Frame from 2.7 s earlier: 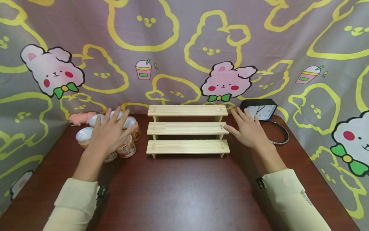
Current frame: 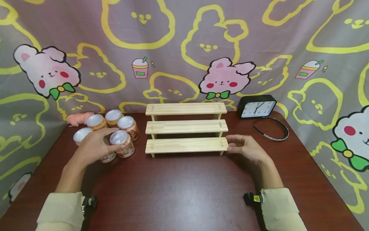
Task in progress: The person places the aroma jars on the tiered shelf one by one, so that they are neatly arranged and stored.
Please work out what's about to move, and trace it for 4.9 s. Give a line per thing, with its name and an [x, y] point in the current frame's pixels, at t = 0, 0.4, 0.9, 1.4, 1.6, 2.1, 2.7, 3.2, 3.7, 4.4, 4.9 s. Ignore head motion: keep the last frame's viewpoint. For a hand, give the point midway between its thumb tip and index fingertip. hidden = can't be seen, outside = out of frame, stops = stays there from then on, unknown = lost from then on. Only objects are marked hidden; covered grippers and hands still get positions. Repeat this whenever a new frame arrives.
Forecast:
orange aroma jar with silver lid: [122, 144] [124, 144] [129, 141] [133, 134] [135, 133] [144, 130] [160, 124] [169, 123] [180, 118] [194, 110] [199, 105]
left hand: [122, 139] [124, 139] [128, 134] [130, 126] [133, 124] [142, 121] [158, 116] [169, 114] [181, 110] [196, 101] [201, 95]

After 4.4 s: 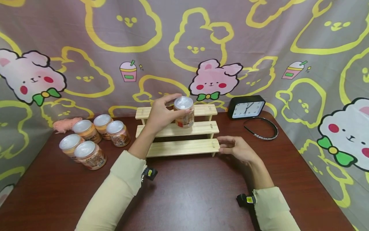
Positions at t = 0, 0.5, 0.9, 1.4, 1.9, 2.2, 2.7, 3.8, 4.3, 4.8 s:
orange aroma jar with silver lid: [184, 112] [188, 106] [194, 103] [198, 100] [201, 99] stops
left hand: [186, 103] [190, 97] [195, 93] [199, 90] [203, 88] [203, 87] [199, 86] [163, 97] [150, 102] [134, 106]

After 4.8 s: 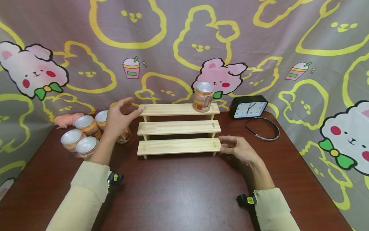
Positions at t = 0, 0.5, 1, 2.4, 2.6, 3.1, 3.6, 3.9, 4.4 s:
orange aroma jar with silver lid: [123, 135] [123, 135] [121, 130] [123, 126] [123, 124] [123, 121] [126, 118] [129, 116] [134, 110]
left hand: [137, 103] [121, 109] [119, 116] [122, 117] [122, 115] [121, 111] [125, 108] [128, 105] [134, 99]

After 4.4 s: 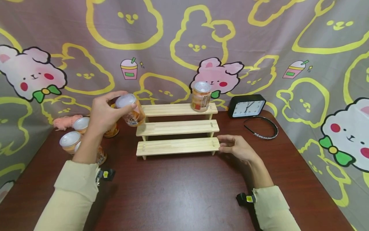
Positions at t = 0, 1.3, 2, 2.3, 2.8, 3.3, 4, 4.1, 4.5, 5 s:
orange aroma jar with silver lid: [131, 110] [149, 99] [154, 98] stops
left hand: [131, 99] [152, 89] [157, 86] [158, 86] [154, 84] [140, 87] [119, 94] [116, 95] [107, 100] [91, 111]

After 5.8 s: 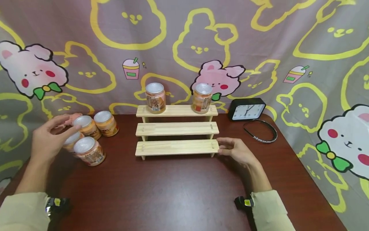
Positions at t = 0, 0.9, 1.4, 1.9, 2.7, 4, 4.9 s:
orange aroma jar with silver lid: [71, 142] [71, 140] [71, 140] [70, 140] [64, 133] [96, 123] [122, 126]
left hand: [73, 121] [73, 133] [73, 135] [68, 135] [57, 124] [89, 114] [118, 116]

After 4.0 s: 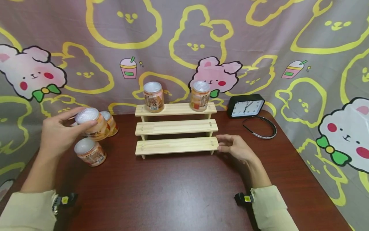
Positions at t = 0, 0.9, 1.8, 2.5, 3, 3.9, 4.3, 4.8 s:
orange aroma jar with silver lid: [93, 124] [118, 126] [141, 123] [161, 123] [173, 120] [186, 117] [192, 118] [197, 118]
left hand: [88, 115] [116, 116] [140, 114] [164, 115] [175, 112] [189, 108] [196, 109] [201, 110]

